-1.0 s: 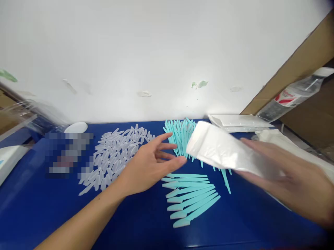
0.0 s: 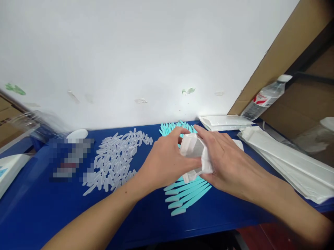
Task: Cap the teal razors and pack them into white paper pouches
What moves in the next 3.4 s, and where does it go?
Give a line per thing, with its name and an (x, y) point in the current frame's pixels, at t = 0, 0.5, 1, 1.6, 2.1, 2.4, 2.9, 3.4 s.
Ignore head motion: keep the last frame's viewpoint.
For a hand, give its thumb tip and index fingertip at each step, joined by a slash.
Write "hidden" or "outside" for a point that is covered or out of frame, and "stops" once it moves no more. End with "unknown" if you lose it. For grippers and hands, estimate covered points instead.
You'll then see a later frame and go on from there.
white paper pouch: (201, 153) (220, 152) (211, 162) (205, 153) (202, 144) (205, 148) (203, 134) (200, 148)
teal razor: (182, 174) (182, 174) (182, 174) (178, 168) (175, 164) hidden hidden hidden
teal razor: (182, 176) (182, 176) (182, 176) (182, 176) (182, 176) (182, 176) (182, 176) (176, 167)
left hand: (200, 158)/(195, 145) (182, 162)/(177, 156) (169, 175)/(170, 177) (191, 151)/(197, 144) (166, 164)/(166, 166) unknown
right hand: (205, 164)/(194, 127) (225, 168)/(211, 139) (221, 175)/(204, 149) (206, 167)/(196, 131) (205, 157)/(195, 124) (213, 160)/(200, 129) (203, 151)/(198, 111) (208, 159)/(196, 126)

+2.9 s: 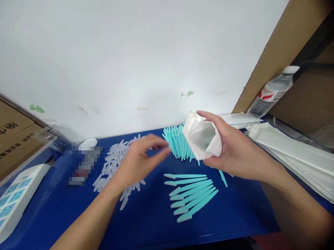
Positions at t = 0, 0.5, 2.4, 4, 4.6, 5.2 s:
white paper pouch: (202, 137) (202, 150) (200, 157) (197, 154) (260, 125) (205, 152)
teal razor: (185, 176) (180, 170) hidden hidden hidden hidden
teal razor: (186, 181) (186, 181) (155, 162) hidden hidden hidden
teal razor: (190, 187) (190, 187) (190, 187) (170, 159) hidden hidden
left hand: (172, 152)/(174, 148) (173, 172)/(173, 172) (127, 170)/(130, 164) (147, 171)/(151, 169) (179, 192)/(183, 187) (172, 184)/(174, 189)
right hand: (204, 154)/(195, 114) (210, 162)/(196, 129) (212, 166)/(192, 132) (207, 165)/(191, 125) (221, 141)/(245, 79) (213, 166)/(198, 123)

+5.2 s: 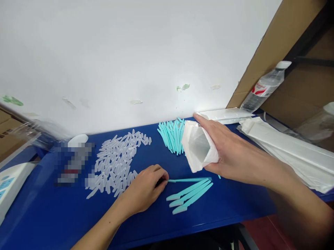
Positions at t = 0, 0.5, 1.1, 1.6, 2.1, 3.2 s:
white paper pouch: (200, 147) (197, 151) (221, 125) (198, 152) (200, 149) (191, 159)
teal razor: (185, 181) (160, 157) hidden hidden hidden hidden
left hand: (167, 179)/(169, 184) (124, 166)/(123, 164) (169, 194)/(173, 191) unknown
right hand: (207, 160)/(193, 117) (205, 161)/(190, 123) (204, 149)/(219, 83) (206, 165)/(191, 122) (201, 166)/(195, 110) (198, 167)/(183, 126)

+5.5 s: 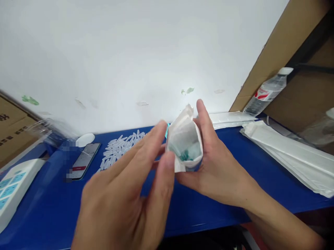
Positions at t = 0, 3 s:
white paper pouch: (185, 142) (222, 115)
left hand: (175, 160)/(178, 127) (142, 175)/(146, 171)
right hand: (170, 166)/(198, 94) (216, 155)/(223, 158)

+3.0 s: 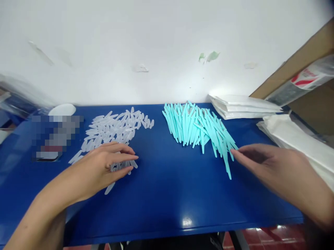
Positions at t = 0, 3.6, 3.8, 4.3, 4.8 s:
left hand: (133, 166)/(139, 159) (171, 161)/(175, 166) (171, 162)/(178, 163) (142, 139)/(146, 138) (150, 124)/(151, 120)
right hand: (231, 152)/(235, 156) (217, 129)/(221, 134) (209, 131)/(216, 134) unknown

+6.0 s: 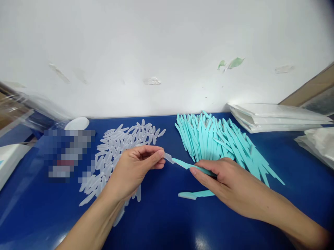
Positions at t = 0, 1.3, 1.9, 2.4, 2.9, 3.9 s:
teal razor: (204, 194) (204, 194) (220, 218) (216, 202) (222, 225) (206, 215)
teal razor: (194, 169) (206, 185) (207, 191) stops
teal razor: hidden hidden (236, 152) (236, 152) (238, 154) (201, 167)
translucent razor cap: (168, 158) (189, 186) (187, 200) stops
left hand: (167, 150)/(164, 151) (189, 195)/(194, 189) (191, 205)/(189, 212) (193, 207)/(187, 216) (199, 213)/(196, 215) (148, 145)/(154, 136)

